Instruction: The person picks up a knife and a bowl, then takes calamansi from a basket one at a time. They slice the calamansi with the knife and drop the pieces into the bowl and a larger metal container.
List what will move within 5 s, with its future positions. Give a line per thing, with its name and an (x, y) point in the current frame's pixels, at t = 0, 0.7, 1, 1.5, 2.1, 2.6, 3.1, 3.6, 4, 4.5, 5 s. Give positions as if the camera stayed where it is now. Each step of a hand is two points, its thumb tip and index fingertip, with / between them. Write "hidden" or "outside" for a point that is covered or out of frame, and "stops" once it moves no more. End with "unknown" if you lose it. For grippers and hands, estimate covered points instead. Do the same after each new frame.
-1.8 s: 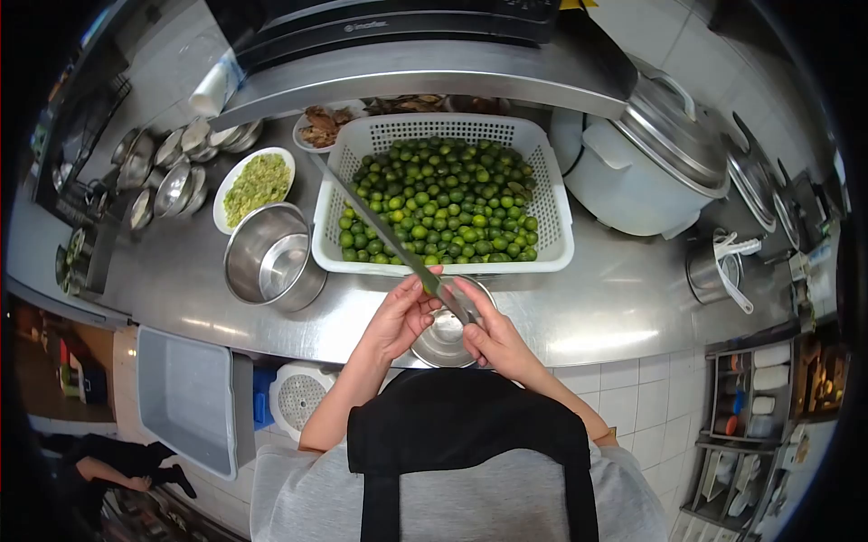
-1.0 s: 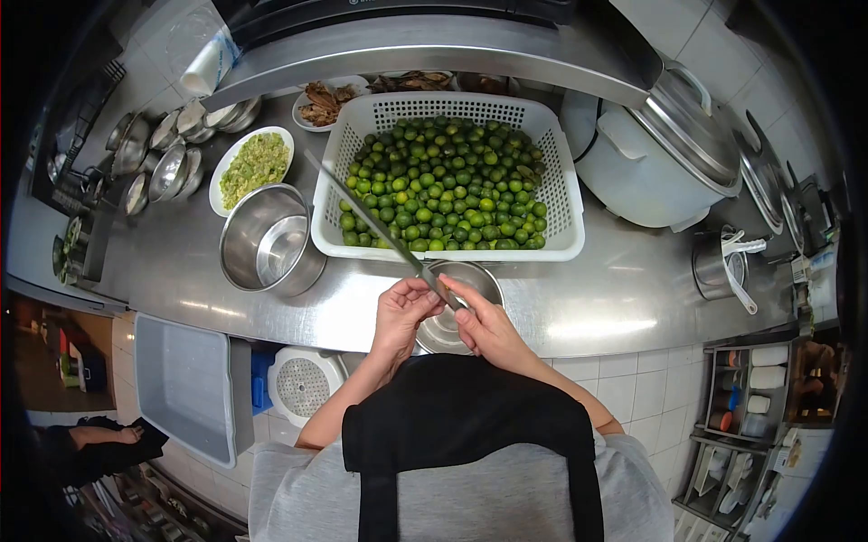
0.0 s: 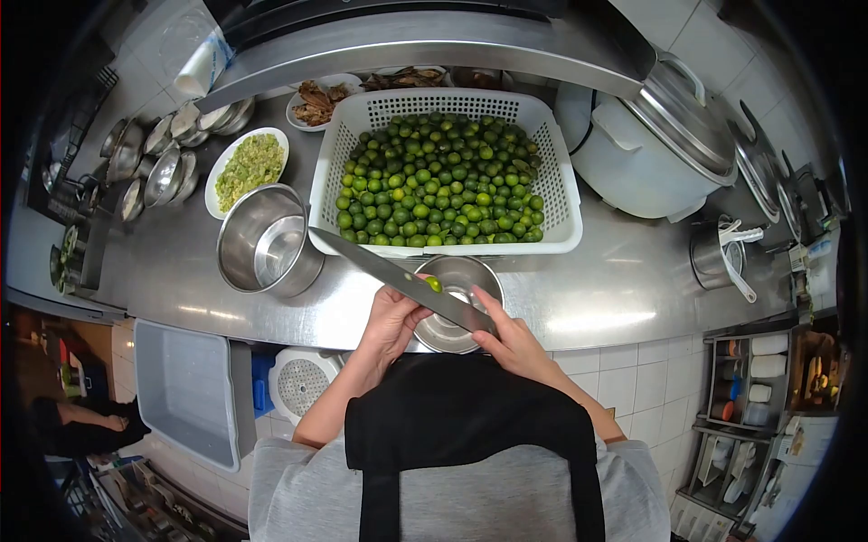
long kitchen knife: (418, 291) (470, 229) (482, 235) (473, 216) (401, 247) (413, 238) (406, 285) (404, 265) (399, 240) (450, 241) (474, 240)
green calamansi: (433, 285) hidden hidden hidden (425, 295) (420, 292) (418, 293) (416, 295) (289, 246) hidden hidden
green calamansi: hidden hidden hidden (484, 259) (459, 274) (441, 286) (438, 284) (442, 283) (282, 229) (288, 227) (293, 225)
left hand: (425, 286)/(428, 276) (475, 219)/(477, 197) (482, 198)/(496, 194) (481, 256)/(491, 239) (448, 293)/(444, 278) (436, 285)/(437, 275) (430, 283)/(433, 275) (438, 289)/(432, 269) (277, 222)/(294, 208) (299, 205)/(294, 199) (524, 208)/(525, 200)
right hand: (472, 332)/(480, 283) (513, 310)/(511, 272) (524, 313)/(521, 278) (515, 295)/(511, 258) (459, 305)/(454, 273) (471, 299)/(458, 275) (466, 328)/(476, 276) (460, 314)/(473, 267) (457, 304)/(449, 270) (499, 305)/(491, 278) (520, 314)/(513, 283)

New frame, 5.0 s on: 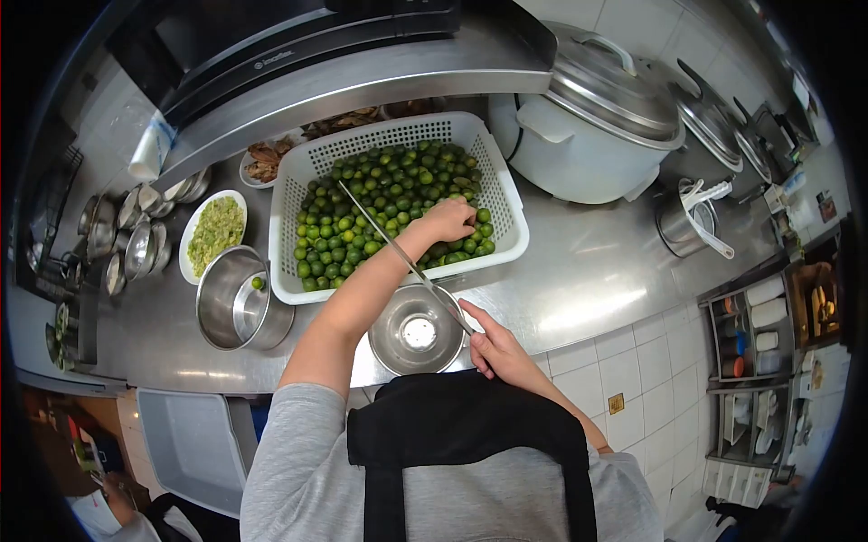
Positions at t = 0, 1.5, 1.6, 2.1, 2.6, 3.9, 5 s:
long kitchen knife: (414, 268) (342, 286) (338, 296) (343, 294) (371, 276) (396, 330) (348, 311)
green calamansi: hidden (399, 305) (395, 309) (394, 314) (393, 319) (386, 313) (266, 292)
green calamansi: hidden hidden (372, 323) (377, 329) hidden hidden (252, 311)
left hand: (470, 224)/(470, 215) (385, 308)/(390, 291) (385, 315)/(388, 298) (392, 321)/(394, 307) (390, 319)/(390, 304) (376, 315)/(380, 306) (278, 301)/(264, 289)
right hand: (470, 330)/(462, 300) (408, 332)/(403, 290) (403, 338)/(401, 294) (403, 336)/(399, 299) (421, 322)/(410, 298) (450, 361)/(458, 313) (403, 345)/(399, 312)

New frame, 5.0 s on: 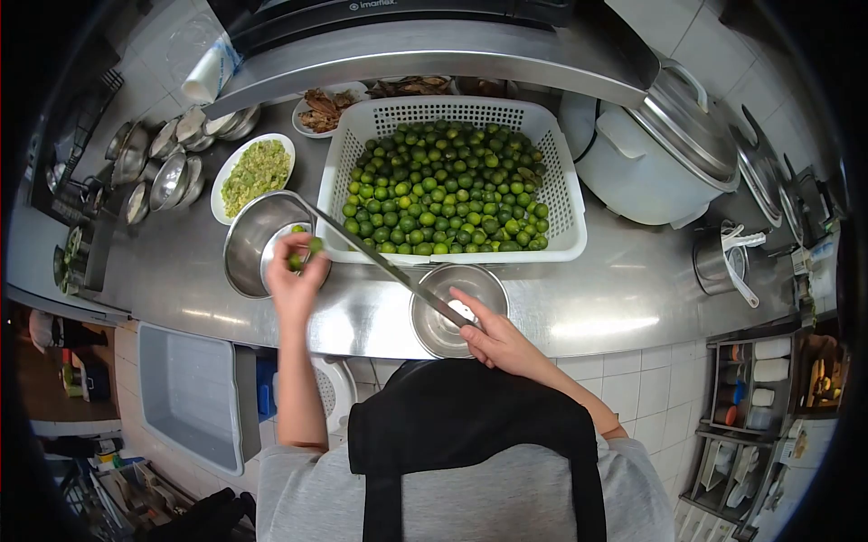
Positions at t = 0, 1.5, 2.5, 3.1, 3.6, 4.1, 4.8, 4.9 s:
long kitchen knife: (404, 279) (389, 271) (441, 249) (399, 284) (432, 284) (449, 255) (490, 243) (488, 241)
green calamansi: (315, 244) hidden hidden hidden hidden hidden (257, 280) (257, 280)
green calamansi: (294, 262) (455, 287) (451, 296) (456, 295) (450, 286) (282, 278) (287, 238) (287, 238)
left hand: (326, 256)/(313, 240) (439, 283)/(446, 278) (443, 295)/(446, 288) (448, 299)/(448, 285) (438, 290)/(437, 275) (278, 259)/(273, 248) (409, 238)/(424, 228) (407, 238)/(421, 229)
right hand: (458, 325)/(454, 290) (458, 326)/(468, 267) (477, 292)/(454, 280) (459, 325)/(467, 277) (484, 327)/(493, 283) (504, 315)/(500, 283) (526, 309)/(517, 282) (526, 308)/(516, 282)

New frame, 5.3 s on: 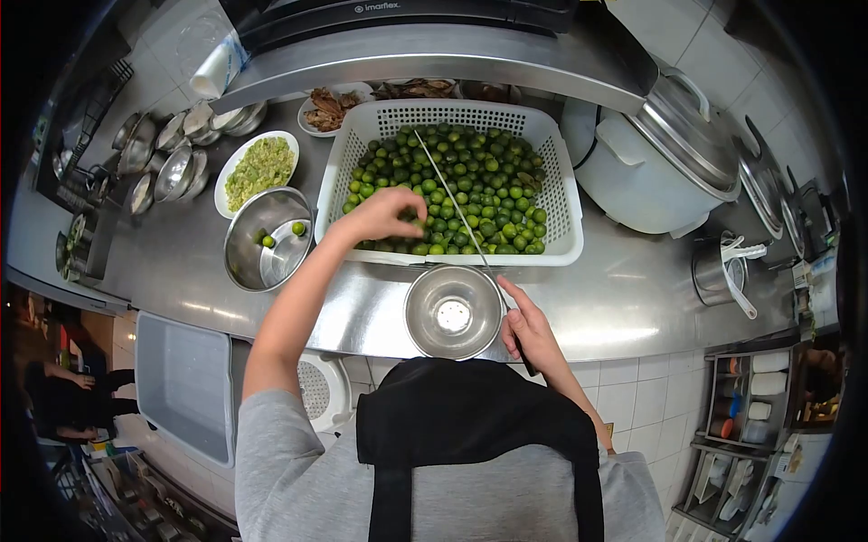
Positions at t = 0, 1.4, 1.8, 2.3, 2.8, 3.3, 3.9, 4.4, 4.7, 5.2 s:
long kitchen knife: (468, 233) (415, 231) (398, 264) (424, 241) (433, 235) (406, 273) (419, 251) (415, 301) (425, 294) (407, 256)
green calamansi: hidden (439, 275) (445, 292) (438, 297) (442, 295) (439, 294) (436, 291) (424, 287) (422, 287) (257, 271)
green calamansi: hidden (432, 294) (426, 300) (421, 307) (424, 302) (421, 304) (415, 301) (408, 303) (403, 304) (415, 298)
left hand: (413, 226)/(415, 217) (433, 270)/(446, 260) (442, 298)/(443, 285) (441, 297)/(441, 289) (445, 294)/(450, 284) (447, 298)/(446, 289) (434, 292)/(435, 281) (421, 291)/(424, 280) (426, 297)/(424, 279) (284, 255)/(275, 246)
right hand: (510, 304)/(500, 278) (478, 307)/(471, 269) (453, 318)/(455, 276) (468, 299)/(450, 281) (480, 298)/(457, 293) (457, 319)/(454, 281) (474, 308)/(465, 284) (468, 338)/(482, 283) (475, 334)/(488, 284) (462, 313)/(457, 279)

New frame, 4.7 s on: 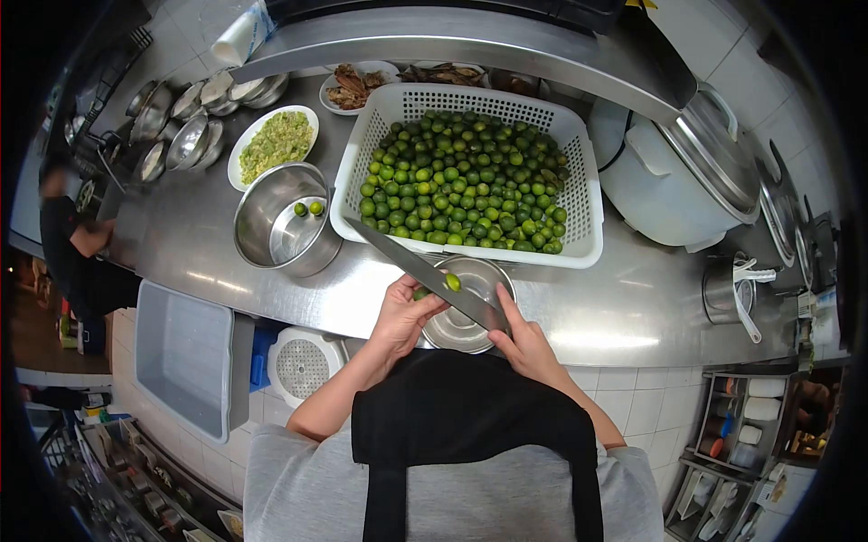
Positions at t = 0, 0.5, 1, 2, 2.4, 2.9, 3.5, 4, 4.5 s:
long kitchen knife: (441, 285) (426, 244) (440, 238) (438, 234) (405, 265) (429, 264) (458, 249) (453, 271) (481, 248)
green calamansi: (452, 282) (280, 243) (293, 214) stops
green calamansi: (420, 294) (435, 291) (449, 287) (459, 289) (464, 290) (465, 282) (307, 221) (291, 226) (291, 226)
left hand: (442, 289)/(441, 270) (298, 233)/(288, 222) (436, 276)/(449, 265) (452, 290)/(456, 274) (455, 290)/(455, 279) (451, 286)/(453, 270) (315, 225)/(304, 205) (411, 267)/(434, 253) (446, 311)/(461, 305)
right hand: (488, 330)/(506, 280) (478, 308)/(475, 273) (486, 310)/(488, 267) (483, 302)/(476, 279) (462, 320)/(477, 271) (476, 320)/(493, 278) (496, 323)/(500, 276) (501, 328)/(536, 270) (520, 312)/(558, 260)

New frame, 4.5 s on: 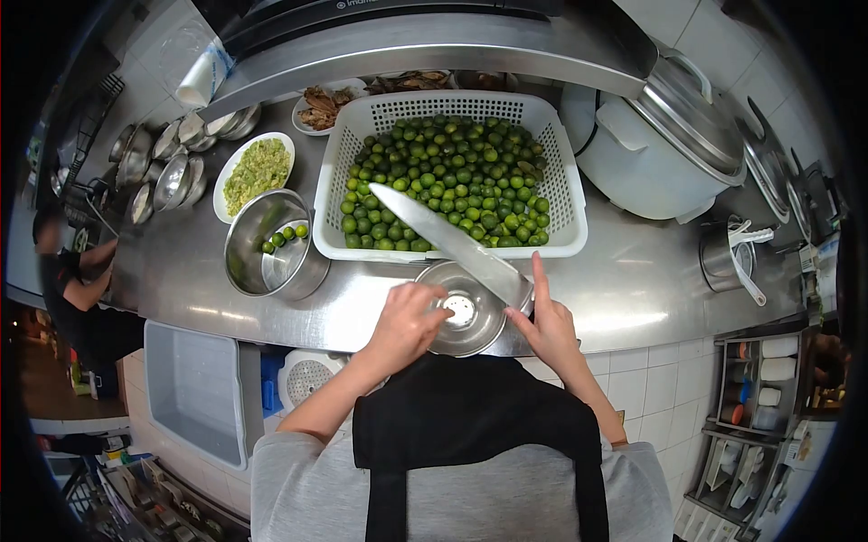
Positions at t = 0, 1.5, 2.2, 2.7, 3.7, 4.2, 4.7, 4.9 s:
long kitchen knife: (461, 251) (518, 220) (393, 276) (421, 244) (433, 294) (401, 266) (431, 238) (446, 244)
green calamansi: hidden (449, 220) (451, 291) (454, 298) (434, 283) (294, 237) hidden hidden
green calamansi: hidden (432, 245) (430, 329) (436, 333) (418, 321) hidden hidden hidden
left hand: (434, 317)/(447, 309) (437, 206)/(461, 197) (442, 294)/(451, 277) (449, 299)/(452, 287) (427, 288)/(426, 280) (291, 241)/(282, 231) (434, 300)/(431, 278) (463, 314)/(460, 300)
right hand: (508, 309)/(540, 252) (533, 304)/(535, 262) (459, 331)/(461, 276) (469, 315)/(466, 279) (485, 336)/(499, 286) (463, 318)/(462, 281) (494, 309)/(487, 281) (495, 309)/(485, 285)

